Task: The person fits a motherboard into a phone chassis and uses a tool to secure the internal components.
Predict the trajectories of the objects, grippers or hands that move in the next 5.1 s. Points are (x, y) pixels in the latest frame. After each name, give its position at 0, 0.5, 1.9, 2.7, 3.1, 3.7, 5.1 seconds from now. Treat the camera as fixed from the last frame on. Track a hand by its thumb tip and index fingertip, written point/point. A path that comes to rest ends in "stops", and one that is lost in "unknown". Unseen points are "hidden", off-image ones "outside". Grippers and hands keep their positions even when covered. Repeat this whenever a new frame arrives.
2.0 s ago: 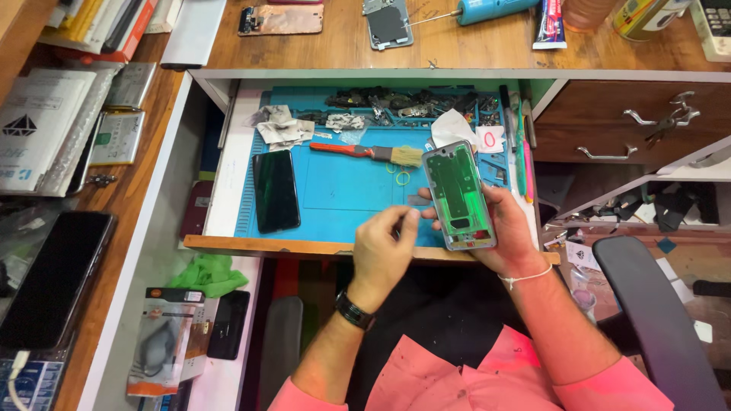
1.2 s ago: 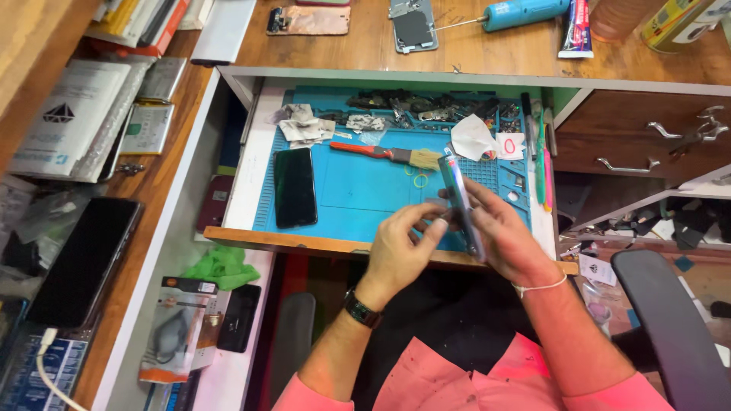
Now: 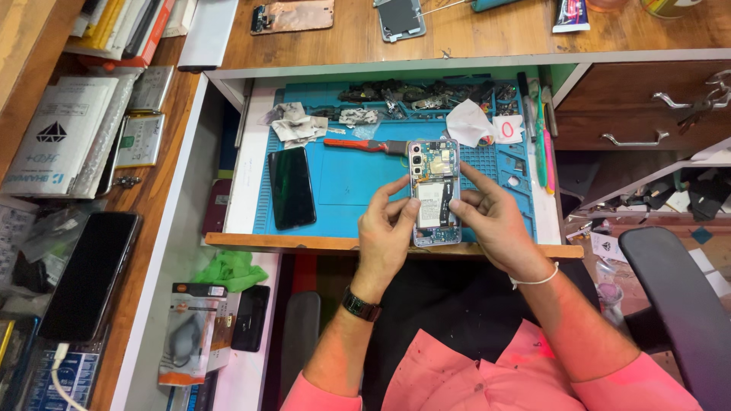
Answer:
opened phone chassis with motherboard: (435, 193) (436, 193) (438, 195) (438, 196) (427, 206) (422, 209) (420, 214)
left hand: (417, 200)/(406, 178) (416, 201)/(408, 182) (421, 205)/(408, 177) (422, 202)/(409, 175) (404, 194)/(405, 185) (408, 199)/(409, 195) (401, 198)/(405, 201)
right hand: (453, 203)/(456, 164) (453, 204)/(458, 164) (456, 203)/(459, 166) (454, 205)/(458, 165) (447, 215)/(451, 172) (442, 222)/(443, 178) (439, 224)/(442, 178)

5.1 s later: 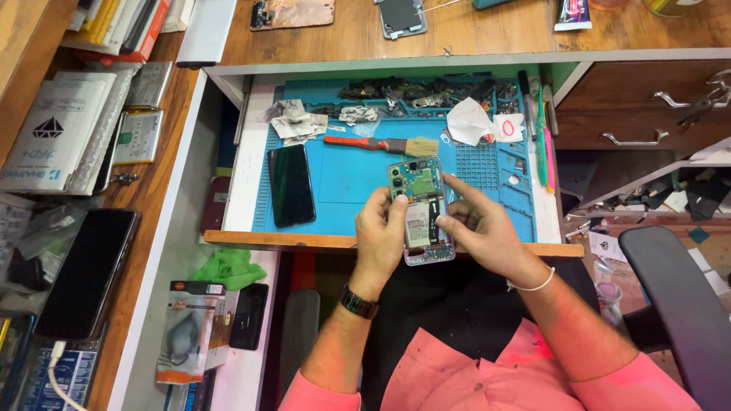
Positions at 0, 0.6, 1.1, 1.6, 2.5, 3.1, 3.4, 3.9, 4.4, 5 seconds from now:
opened phone chassis with motherboard: (421, 211) (423, 207) (422, 208) (423, 210) (416, 230) (416, 232) stops
left hand: (402, 196)/(407, 198) (414, 200)/(397, 186) (415, 201)/(407, 189) (411, 200)/(407, 195) (413, 201)/(394, 179) (412, 204)/(399, 190) (412, 203)/(398, 192) stops
right hand: (441, 222)/(444, 175) (443, 222)/(449, 175) (441, 225)/(449, 175) (440, 225)/(449, 177) (434, 243)/(430, 198) (431, 251)/(426, 198) (429, 251)/(425, 197) (430, 252)/(422, 199) stops

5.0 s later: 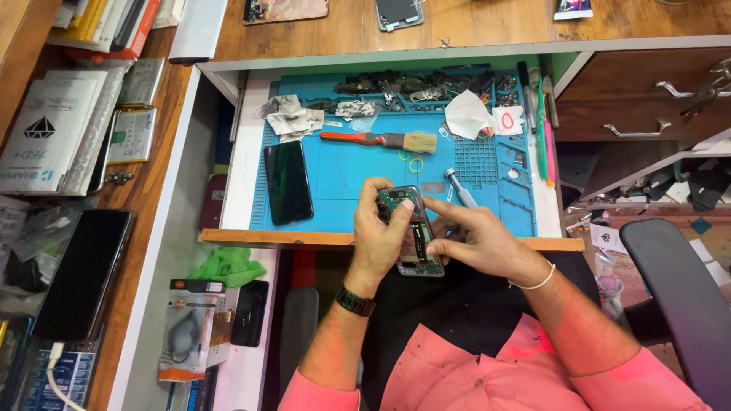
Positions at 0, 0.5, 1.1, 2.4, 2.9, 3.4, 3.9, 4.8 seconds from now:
opened phone chassis with motherboard: (411, 231) (411, 231) (412, 229) (412, 227) (412, 228) (412, 226) (412, 225) (424, 195)
left hand: (409, 202)/(394, 191) (408, 202)/(395, 191) (410, 205)/(396, 185) (408, 208)/(390, 179) (408, 208)/(390, 180) (410, 208)/(389, 178) (412, 206)/(388, 177) (412, 197)/(386, 157)
right hand: (429, 250)/(419, 198) (429, 250)/(419, 197) (431, 246)/(420, 194) (431, 244)/(423, 192) (432, 244)/(423, 192) (432, 244)/(424, 191) (432, 242)/(424, 191) (415, 241)/(442, 167)

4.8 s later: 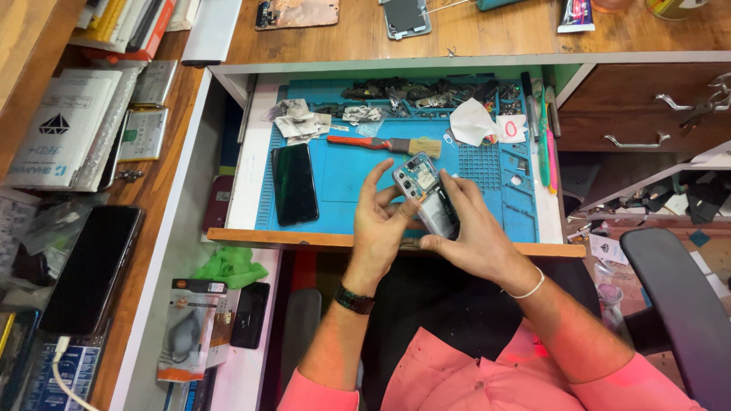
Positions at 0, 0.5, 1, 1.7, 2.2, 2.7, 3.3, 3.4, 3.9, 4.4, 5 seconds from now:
opened phone chassis with motherboard: (429, 199) (479, 180) (480, 184) stops
left hand: (417, 200)/(392, 161) (422, 202)/(420, 179) (423, 201)/(426, 189) stops
right hand: (420, 244)/(446, 171) (496, 182)/(464, 158) (506, 171)/(461, 159) (509, 174)/(460, 163) stops

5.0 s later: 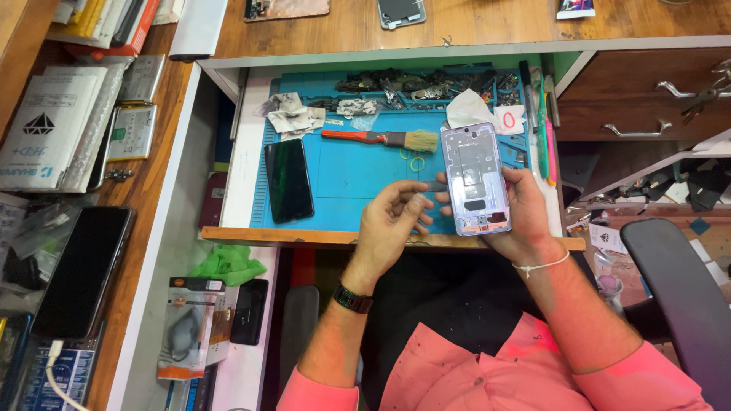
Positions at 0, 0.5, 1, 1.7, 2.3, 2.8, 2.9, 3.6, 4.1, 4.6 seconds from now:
opened phone chassis with motherboard: (475, 180) (475, 180) (465, 186) (453, 181) (444, 184) (379, 184) (371, 185) (384, 191) (375, 189) (368, 190)
right hand: (502, 165)/(453, 159) (502, 166)/(453, 159) (466, 190)/(481, 145) (471, 183)/(460, 165) (460, 199)/(457, 153) (478, 179)/(470, 160) (484, 177)/(476, 161) (483, 120)/(470, 98) (448, 138)/(443, 123) (471, 176)/(461, 169)

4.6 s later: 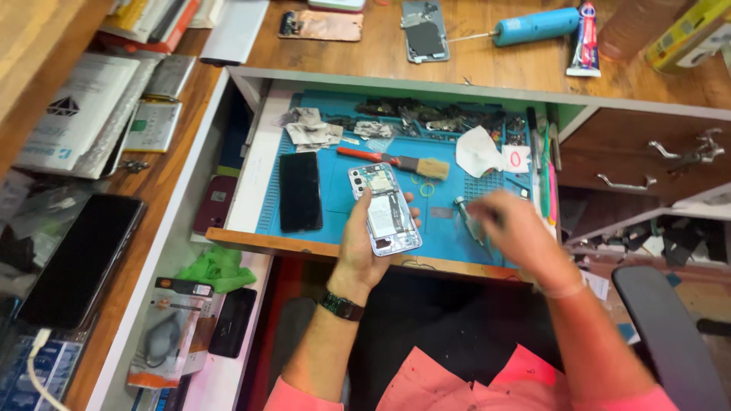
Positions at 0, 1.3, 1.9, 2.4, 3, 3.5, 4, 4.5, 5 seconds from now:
opened phone chassis with motherboard: (385, 209) (383, 207) (379, 207) (379, 206) (372, 206) stops
silver precision screwdriver: (471, 223) (466, 150) (468, 159) stops
small metal pin tool: hidden hidden (418, 233) (419, 233) (422, 230) (422, 231) (422, 230) (425, 225) (425, 217)
left hand: (364, 187)/(400, 186) (357, 189)/(396, 188) (348, 188)/(396, 192) (348, 188)/(398, 192) (351, 193)/(390, 187) (360, 196)/(382, 178) (361, 197)/(383, 178) (358, 197)/(379, 176) (391, 207)/(389, 178)
right hand: (482, 208)/(473, 200) (455, 177)/(455, 162) (421, 242)/(429, 238) (420, 241)/(428, 239) (422, 239)/(427, 234) (422, 238)/(424, 233) (421, 237)/(424, 232) (425, 235)/(428, 232) (438, 218)/(427, 214)

